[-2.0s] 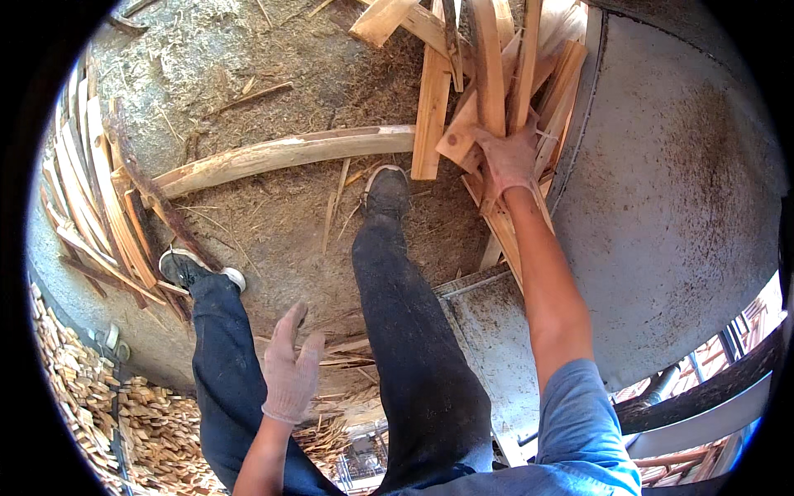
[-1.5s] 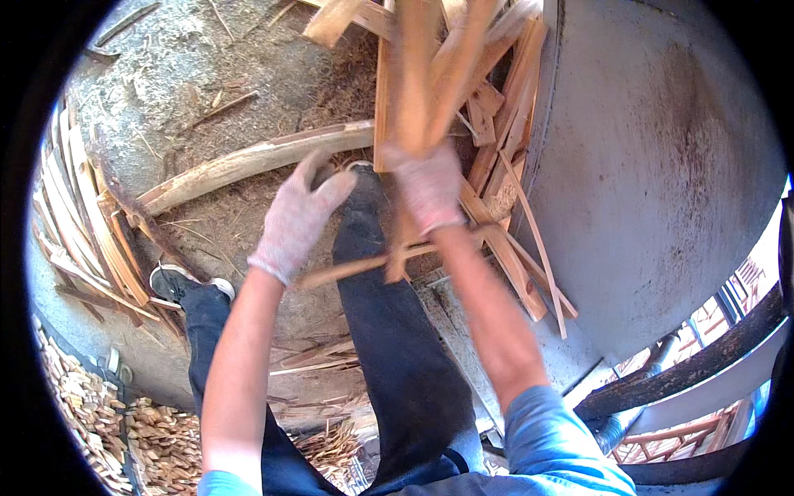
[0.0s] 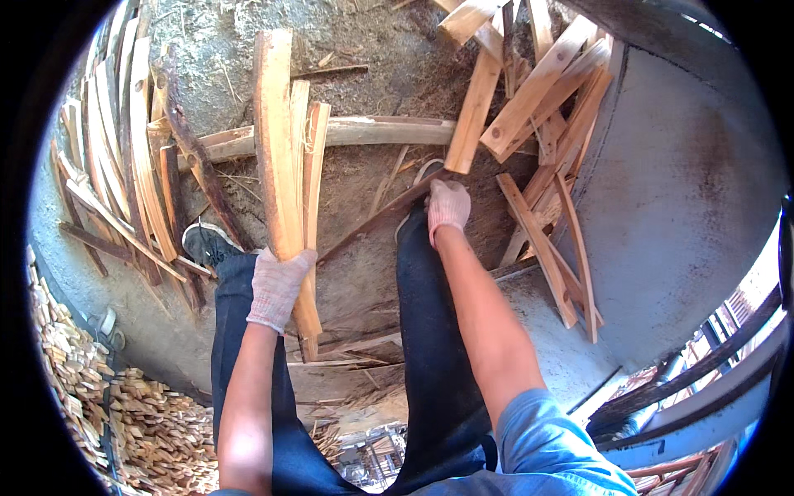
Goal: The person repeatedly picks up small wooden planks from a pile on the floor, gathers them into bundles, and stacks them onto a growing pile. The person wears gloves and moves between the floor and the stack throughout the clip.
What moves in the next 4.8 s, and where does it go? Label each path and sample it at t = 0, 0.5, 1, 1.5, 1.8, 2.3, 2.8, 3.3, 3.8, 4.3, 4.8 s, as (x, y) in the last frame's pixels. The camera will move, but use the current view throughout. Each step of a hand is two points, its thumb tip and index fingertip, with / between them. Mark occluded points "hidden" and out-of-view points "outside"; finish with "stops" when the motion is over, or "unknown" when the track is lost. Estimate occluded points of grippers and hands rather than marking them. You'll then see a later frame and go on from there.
bunch of long wooden slats: (288, 188) (202, 202) (145, 224) (122, 153) (122, 153) (122, 153) (122, 153) (122, 153) (122, 153) hidden hidden
thin stick with bark: (378, 219) (353, 214) (259, 221) (107, 244) hidden hidden hidden hidden hidden hidden hidden
bunch of wide wooden planks: (543, 89) (543, 89) (543, 89) (543, 89) (543, 93) (483, 123) (386, 189) (246, 137) (284, 117) stops
pair of long wooden planks: hidden hidden hidden hidden hidden hidden (526, 91) (526, 91) (512, 95) (462, 148) (292, 118)
left hand: (311, 252)/(302, 249) (245, 262)/(241, 258) (168, 258)/(178, 256) (271, 245)/(235, 210) (473, 158)/(440, 126) (476, 188)/(444, 164) (375, 311)/(357, 276) (271, 200)/(264, 192) (321, 190)/(271, 170) (427, 173)/(400, 153) (276, 156)/(230, 130)
right hand: (437, 179)/(437, 181) (362, 182)/(381, 195) (267, 174)/(293, 170) (442, 129)/(469, 120) (544, 90)/(561, 96) (479, 148)/(459, 166) (355, 290)/(386, 274) (361, 184)/(392, 149) (498, 144)/(543, 124) (403, 195)/(413, 179) (548, 241)/(573, 227)

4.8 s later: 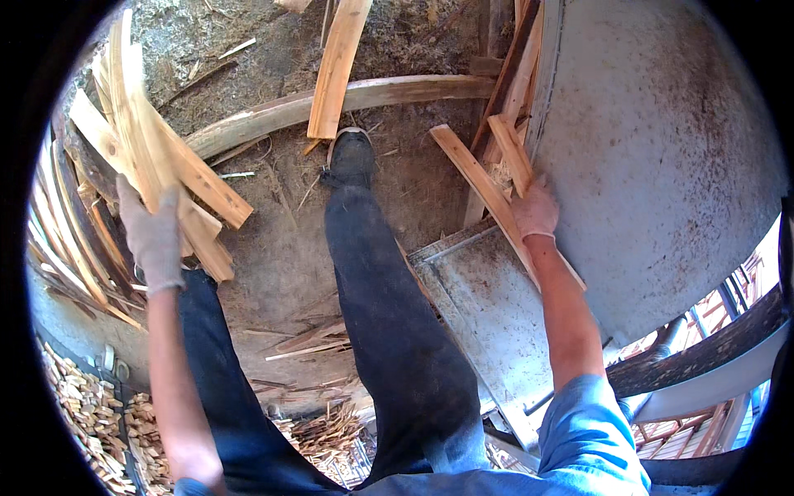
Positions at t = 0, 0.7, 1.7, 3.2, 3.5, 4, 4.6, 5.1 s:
pair of narrow wooden slats: (509, 198) (437, 228) (88, 161) stops
flat orange-toned plank: (337, 62) (337, 62) (337, 45) (197, 95) stops
pale flat plank: outside outside outside (180, 133) stops
knotty wooden plank: (558, 258) (558, 258) (558, 258) (470, 223) (323, 133) (153, 163) stops
bunch of reddish wooden planks: (516, 81) (516, 81) (516, 81) (516, 81) (516, 81) (508, 78) (182, 144) (156, 151)
left hand: (166, 187)/(127, 178) (337, 257)/(304, 210) (303, 2)/outside (312, 274)/(295, 245) (383, 209)/(367, 195) (162, 195)/(134, 184) (158, 238)/(137, 225) (167, 213)/(129, 210)
right hand: (507, 195)/(537, 174) (432, 239)/(447, 234) (320, 52)/(331, 56) (461, 235)/(470, 227) (350, 136)/(358, 114) (485, 112)/(502, 120) (229, 251)/(248, 229) (460, 105)/(478, 115)

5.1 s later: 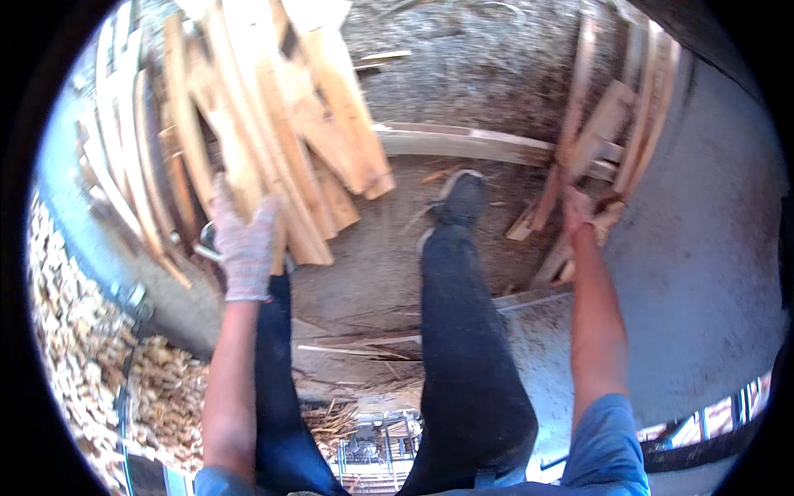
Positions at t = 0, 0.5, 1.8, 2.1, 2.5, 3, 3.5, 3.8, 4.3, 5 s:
long tan plank: (586, 149) (422, 84) (287, 119) hidden hidden hidden hidden hidden hidden hidden
large bundle of wooden planks: hidden (271, 128) (282, 137) (297, 221) (396, 293) (318, 157) (299, 290) (189, 362) hidden hidden
left hand: (265, 198)/(219, 179) (210, 156)/(181, 158) (250, 131)/(258, 114) (260, 253)/(267, 200) (367, 353)/(332, 274) (298, 196)/(284, 161) (276, 336)/(285, 290) (252, 454)/(220, 371) unknown
right hand: (566, 175)/(576, 187) (441, 141)/(454, 122) (299, 94)/(331, 95) (351, 218)/(353, 211) (448, 332)/(438, 298) (338, 181)/(354, 165) (327, 339)/(345, 294) (286, 481)/(288, 400) unknown

